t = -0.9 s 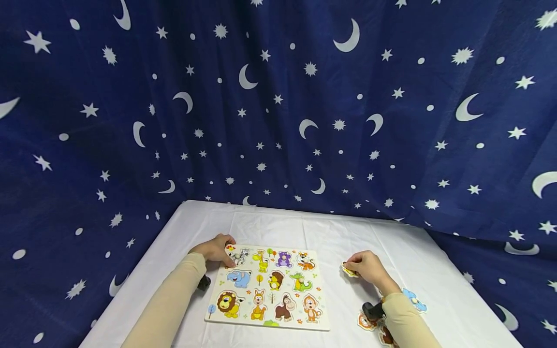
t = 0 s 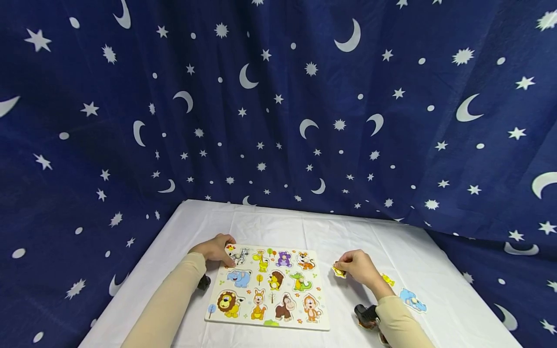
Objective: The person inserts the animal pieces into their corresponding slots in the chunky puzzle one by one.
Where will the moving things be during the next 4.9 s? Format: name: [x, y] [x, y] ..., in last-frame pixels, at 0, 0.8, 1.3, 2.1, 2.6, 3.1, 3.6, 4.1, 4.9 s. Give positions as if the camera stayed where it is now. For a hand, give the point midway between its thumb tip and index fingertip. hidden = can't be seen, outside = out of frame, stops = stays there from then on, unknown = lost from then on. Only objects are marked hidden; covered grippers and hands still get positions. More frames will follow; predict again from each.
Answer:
brown hedgehog puzzle piece: [339, 271] [328, 273] [320, 273] [304, 273] [294, 274] [286, 274] [280, 278] [277, 279] [274, 281]
right hand: [344, 270] [333, 273] [326, 273] [309, 273] [298, 273] [290, 275] [285, 277] [280, 280] [278, 283]

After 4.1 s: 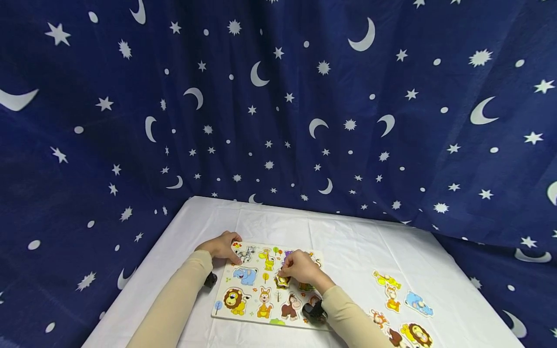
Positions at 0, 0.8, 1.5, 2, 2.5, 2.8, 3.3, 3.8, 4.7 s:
orange kangaroo puzzle piece: [392, 298] [392, 298] [392, 298] [392, 298] [392, 298] [392, 298] [395, 300] [395, 300] [373, 294]
right hand: [287, 279] [285, 282] [297, 283] [336, 287] [377, 284] [394, 291] [400, 299] [402, 301] [377, 296]

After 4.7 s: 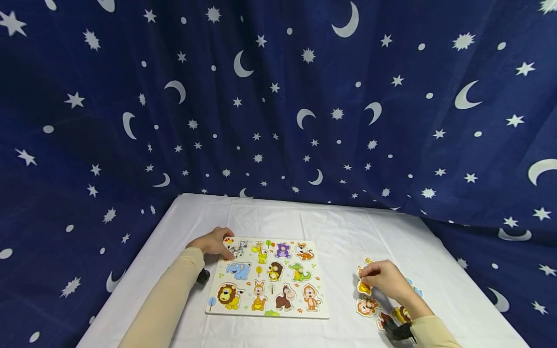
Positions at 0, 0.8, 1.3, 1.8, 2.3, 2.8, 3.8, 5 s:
orange kangaroo puzzle piece: [364, 283] [333, 283] [315, 285] [290, 287] [271, 292] [259, 298] stops
right hand: [369, 284] [336, 284] [317, 284] [292, 287] [273, 293] [261, 300] [263, 298] [387, 265]

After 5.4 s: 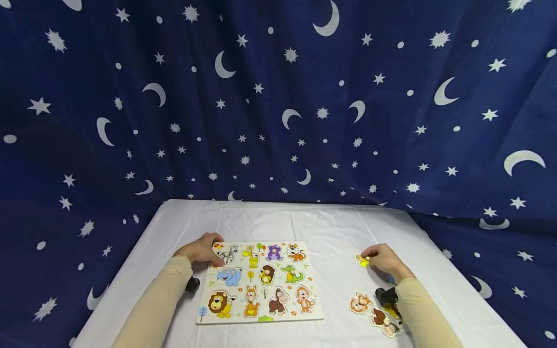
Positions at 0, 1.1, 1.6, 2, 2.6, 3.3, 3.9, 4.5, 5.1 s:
yellow giraffe puzzle piece: [366, 262] [364, 264] [362, 265] [357, 266] [345, 266] [327, 262] [309, 257] [288, 256] [274, 252]
right hand: [375, 265] [372, 268] [369, 266] [364, 267] [352, 266] [333, 263] [315, 258] [293, 255] [278, 251]

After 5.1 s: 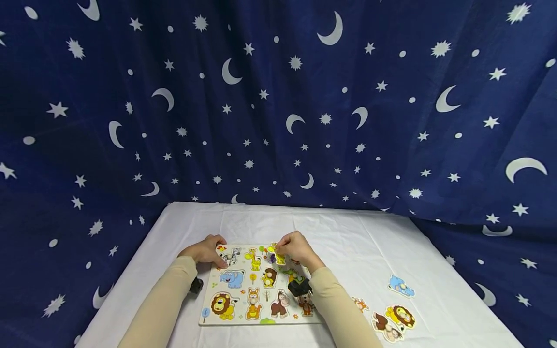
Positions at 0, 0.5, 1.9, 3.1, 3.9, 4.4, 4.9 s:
yellow giraffe puzzle piece: [277, 254] [266, 254] [254, 258] stops
right hand: [281, 253] [270, 253] [258, 261] [260, 258] [303, 261] [330, 274] [346, 285]

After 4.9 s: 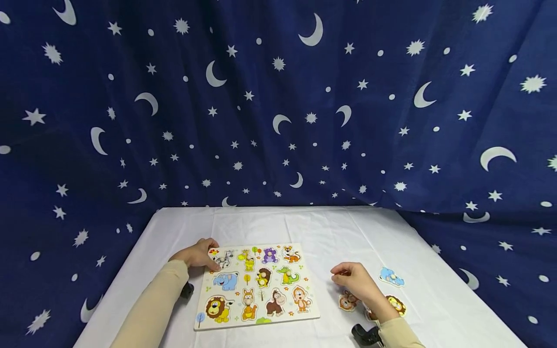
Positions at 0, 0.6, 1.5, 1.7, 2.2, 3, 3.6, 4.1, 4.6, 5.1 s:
blue elephant puzzle piece: [392, 277] [392, 277] [388, 276] [390, 277] [389, 276] [388, 275] [384, 275] [383, 275] [379, 278] [373, 273]
right hand: [338, 279] [360, 287] [399, 277] [407, 279] [409, 283] [403, 277] [398, 277] [398, 277] [388, 276] [383, 276]

